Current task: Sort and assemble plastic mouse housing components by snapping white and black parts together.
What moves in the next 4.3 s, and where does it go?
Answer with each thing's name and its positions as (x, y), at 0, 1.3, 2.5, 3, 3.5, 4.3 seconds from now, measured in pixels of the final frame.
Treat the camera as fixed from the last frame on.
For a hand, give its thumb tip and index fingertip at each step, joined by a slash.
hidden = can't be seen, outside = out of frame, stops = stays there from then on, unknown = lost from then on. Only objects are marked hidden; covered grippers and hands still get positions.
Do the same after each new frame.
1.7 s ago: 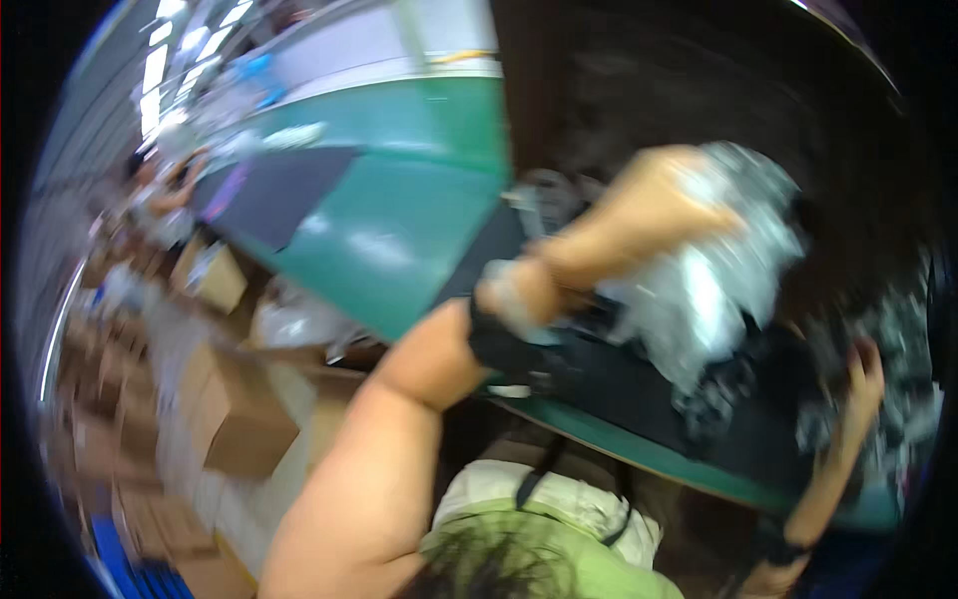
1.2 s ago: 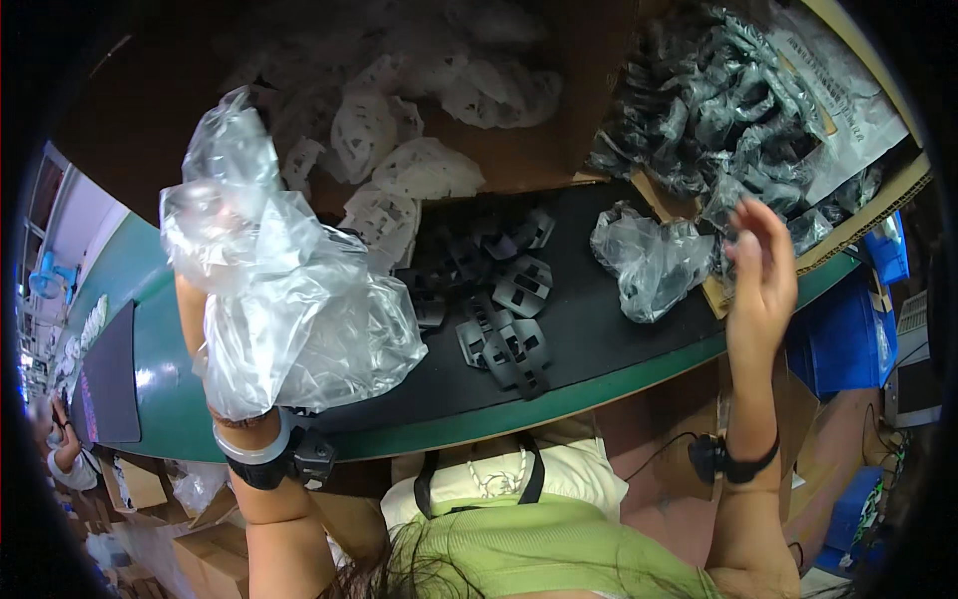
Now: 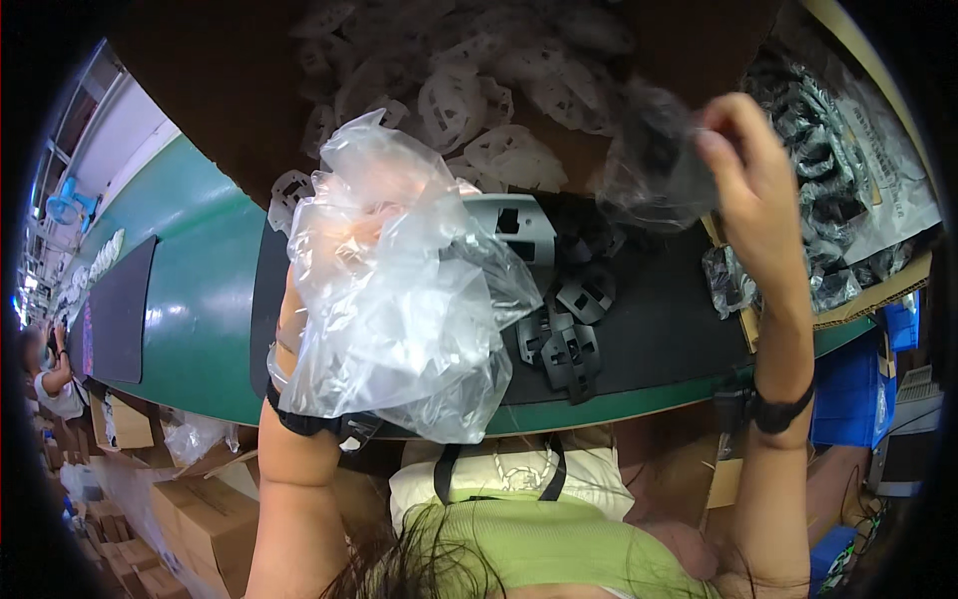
bunch of clear plastic bags: (401, 285) (95, 410) hidden hidden hidden hidden
white mouse housing: (289, 199) (289, 199) (289, 199) (319, 228) (285, 241) (419, 250)
black mouse cover: hidden hidden hidden hidden (612, 245) (477, 284)
left hand: (353, 215)/(379, 202) (106, 412)/(106, 407) (272, 532)/(261, 496) (297, 262)/(310, 245) (277, 257)/(272, 210) (395, 295)/(423, 196)
right hand: (710, 139)/(707, 132) (648, 411)/(660, 354) (541, 418)/(519, 418) (657, 412)/(651, 401) (603, 253)/(607, 227) (507, 286)/(509, 222)

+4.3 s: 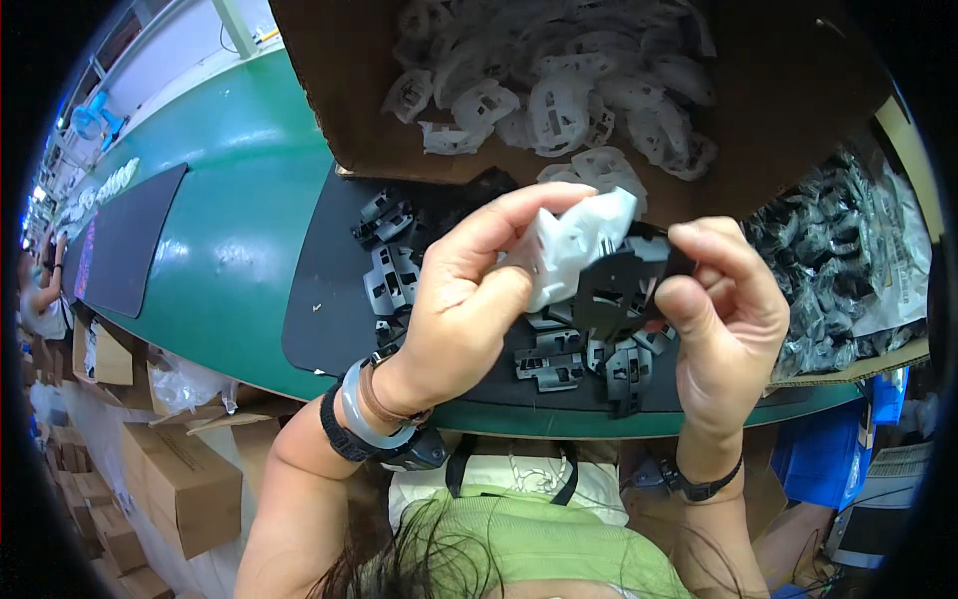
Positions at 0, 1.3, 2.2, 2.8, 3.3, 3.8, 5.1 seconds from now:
white mouse housing: (576, 240) (564, 292) (609, 284) (564, 248) (270, 133) (296, 113) (296, 113)
black mouse cover: (626, 285) (596, 302) (618, 304) (575, 270) (263, 115) hidden (293, 100)
white mouse housing: (544, 219) (544, 219) (544, 219) (544, 219) (544, 219) (558, 221) (596, 250)
black mouse cover: hidden hidden hidden hidden (621, 366) (627, 365) (597, 274)
left hand: (515, 277)/(571, 189) (592, 363)/(585, 256) (586, 332)/(593, 251) (553, 269)/(565, 224) (259, 95)/(260, 112) (472, 216)/(514, 220) (581, 335)/(585, 229)
right hand: (651, 292)/(669, 239) (637, 304)/(654, 274) (585, 331)/(650, 247) (593, 300)/(599, 223) (659, 361)/(664, 329) (624, 396)/(663, 344) (580, 307)/(643, 240)

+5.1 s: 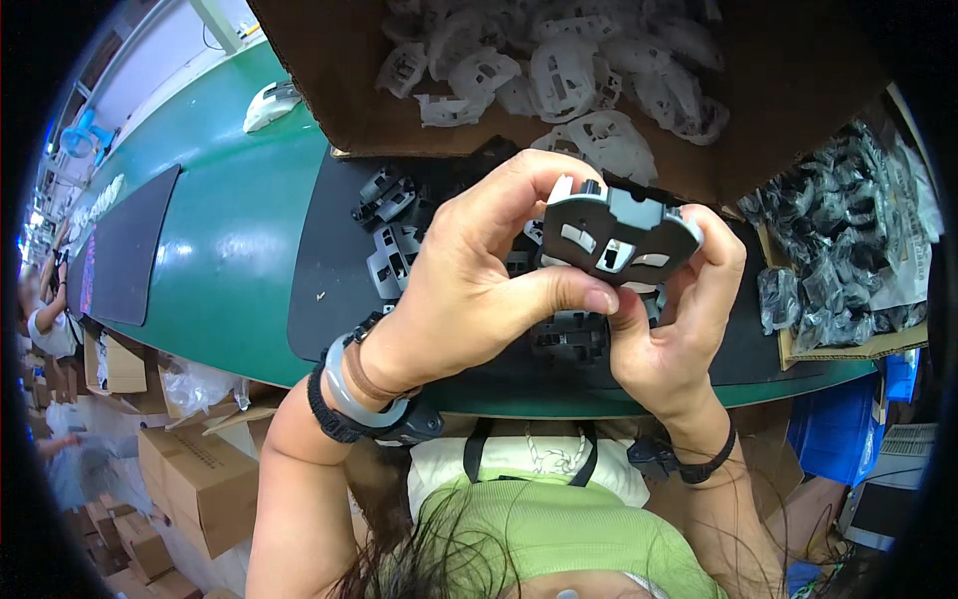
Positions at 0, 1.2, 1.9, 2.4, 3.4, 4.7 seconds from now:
white mouse housing: (617, 222) (304, 105) (288, 108) (268, 112) stops
black mouse cover: (617, 247) (301, 88) hidden hidden hidden hidden
white mouse housing: hidden (563, 196) (562, 201) (552, 148) (614, 232) (640, 249)
black mouse cover: hidden hidden (713, 231) (772, 231) (696, 222) (650, 269)
left hand: (602, 315)/(603, 199) (300, 73)/(304, 84) (501, 212)/(532, 214) (535, 144)/(542, 97) (604, 217)/(624, 174) (628, 307)/(635, 225)
right hand: (598, 282)/(666, 209) (672, 334)/(684, 288) (715, 245)/(730, 222) (793, 226)/(812, 184) (667, 295)/(724, 275) (672, 306)/(680, 230)

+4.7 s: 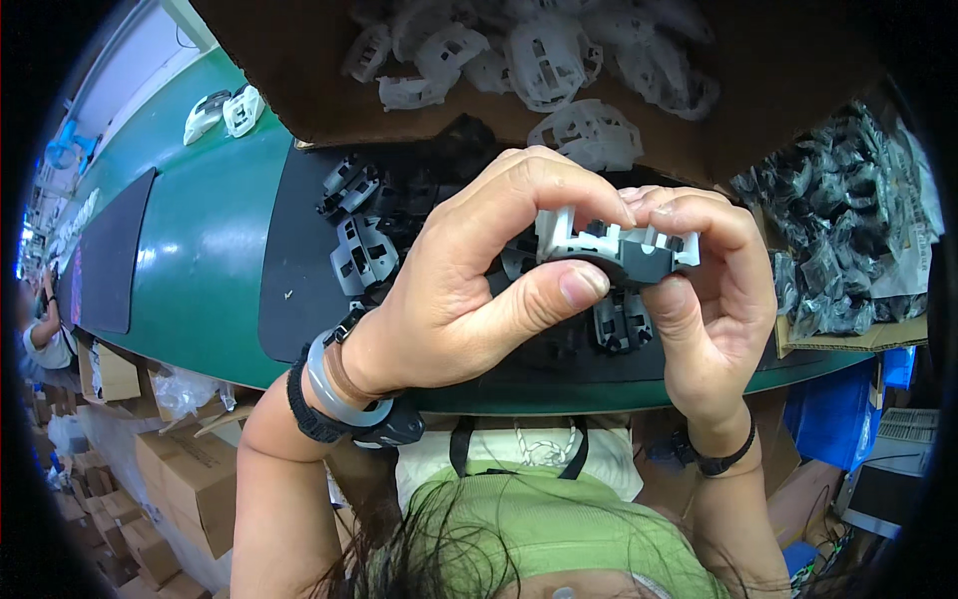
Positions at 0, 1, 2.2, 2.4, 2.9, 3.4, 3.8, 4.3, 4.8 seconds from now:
white mouse housing: (611, 240) (619, 257) (248, 209) (285, 104) (228, 108) stops
black mouse cover: (626, 262) (633, 283) (230, 194) (287, 77) hidden hidden hidden hidden hidden
white mouse housing: (587, 135) (587, 135) (587, 135) (587, 135) (587, 135) (605, 120) (443, 122) (542, 135) (553, 197)
black mouse cover: hidden hidden hidden hidden hidden (680, 221) (701, 204) (566, 171) (584, 226)
left hand: (597, 309)/(608, 210) (584, 311)/(609, 228) (227, 135)/(260, 169) (271, 41)/(283, 70) (544, 81)/(560, 59) (608, 164)/(575, 76) (394, 95)/(421, 34) (534, 184)/(514, 87) (583, 256)/(564, 142)
right hand: (651, 305)/(662, 214) (593, 277)/(668, 226) (696, 316)/(707, 255) (661, 308)/(669, 269) (740, 213)/(735, 203) (669, 222)/(699, 198) (719, 224)/(719, 201) (566, 162)/(611, 69) (616, 223)/(625, 145)

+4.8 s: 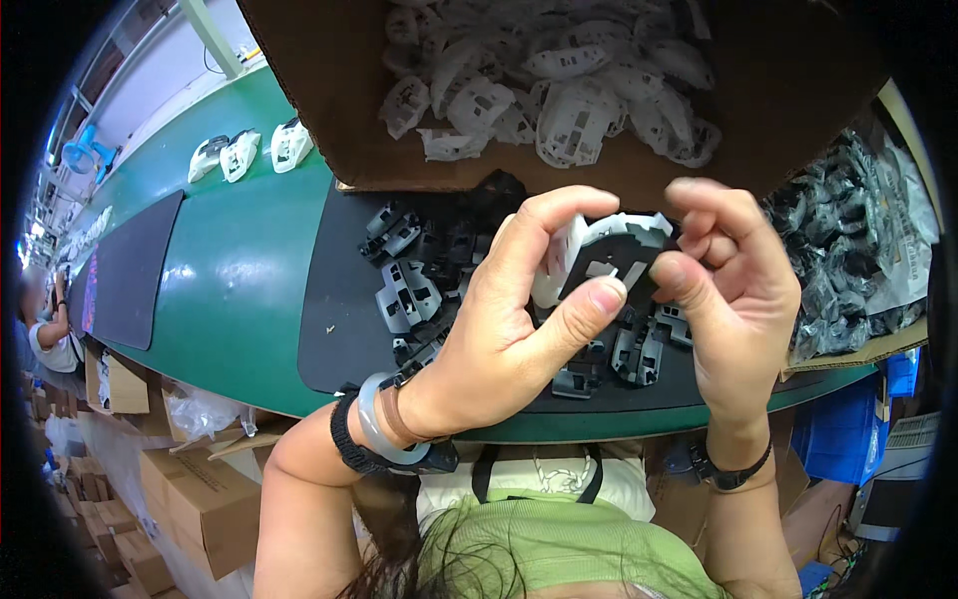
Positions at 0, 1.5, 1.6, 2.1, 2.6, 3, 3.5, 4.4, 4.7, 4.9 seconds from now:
white mouse housing: (587, 247) (625, 275) (629, 269) (383, 236) (299, 134) stops
black mouse cover: (617, 273) (644, 292) (653, 298) (345, 233) hidden hidden hidden hidden hidden hidden
white mouse housing: (452, 144) (452, 144) (452, 144) (452, 144) (452, 144) (451, 148) (463, 136) (604, 247) (592, 253) (639, 245)
black mouse cover: hidden hidden hidden hidden hidden (711, 250) (705, 245) (630, 271) (614, 258) (638, 270)
left hand: (617, 296)/(600, 203) (607, 335)/(627, 259) (627, 343)/(630, 219) (312, 191)/(336, 189) (258, 87)/(256, 76) (451, 180)/(431, 147) (411, 124)/(417, 98) (611, 274)/(619, 194) (608, 275)/(610, 212) (638, 335)/(633, 210)
right hand: (641, 269)/(648, 206) (660, 332)/(653, 250) (675, 324)/(662, 248) (656, 320)/(682, 228) (732, 395)/(736, 370) (714, 248)/(710, 243) (710, 246)/(712, 237) (648, 284)/(664, 216) (589, 323)/(631, 184) (602, 303)/(662, 223)

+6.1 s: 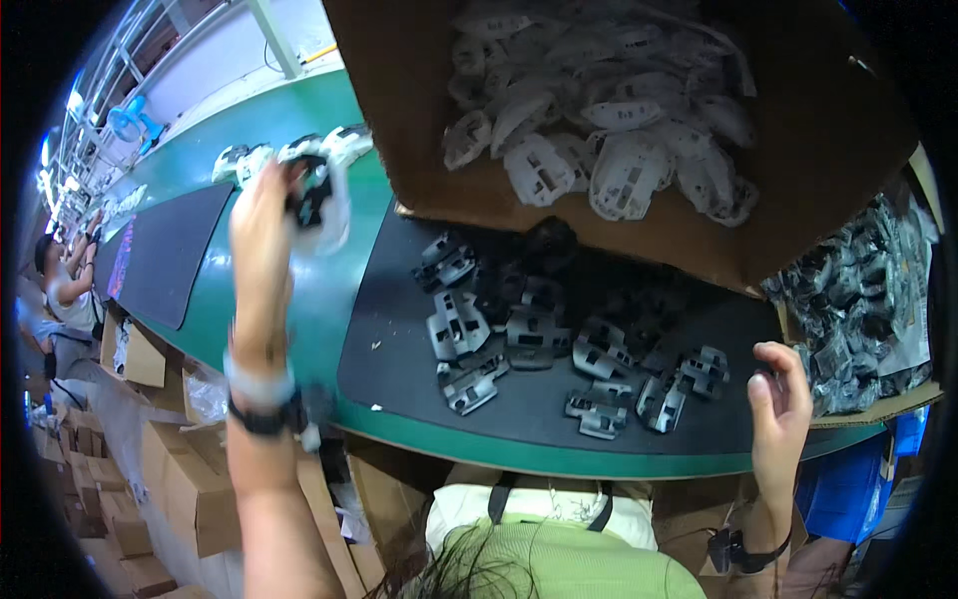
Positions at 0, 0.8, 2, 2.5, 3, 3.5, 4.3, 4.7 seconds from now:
white mouse housing: (323, 207) hidden (357, 138) (357, 138) (357, 138) (357, 138) hidden hidden
white mouse housing: (539, 168) (539, 168) (634, 327) (623, 348) (645, 319) (635, 329) (365, 163) (388, 160)
black mouse cover: (704, 371) (698, 361) (644, 338) (631, 357) (654, 341) (650, 359) hidden hidden
left hand: (273, 158)/(310, 165) (486, 183)/(532, 159) (642, 368)/(632, 305) (628, 390)/(639, 321) (622, 374)/(641, 289) (632, 381)/(636, 310) (373, 116)/(371, 106) (365, 102)/(392, 66)
right hand: (754, 379)/(760, 351) (718, 387)/(731, 349) (658, 365)/(673, 264) (681, 366)/(660, 314) (632, 347)/(670, 306) (661, 398)/(655, 327) (721, 408)/(734, 363) (738, 337)/(731, 318)

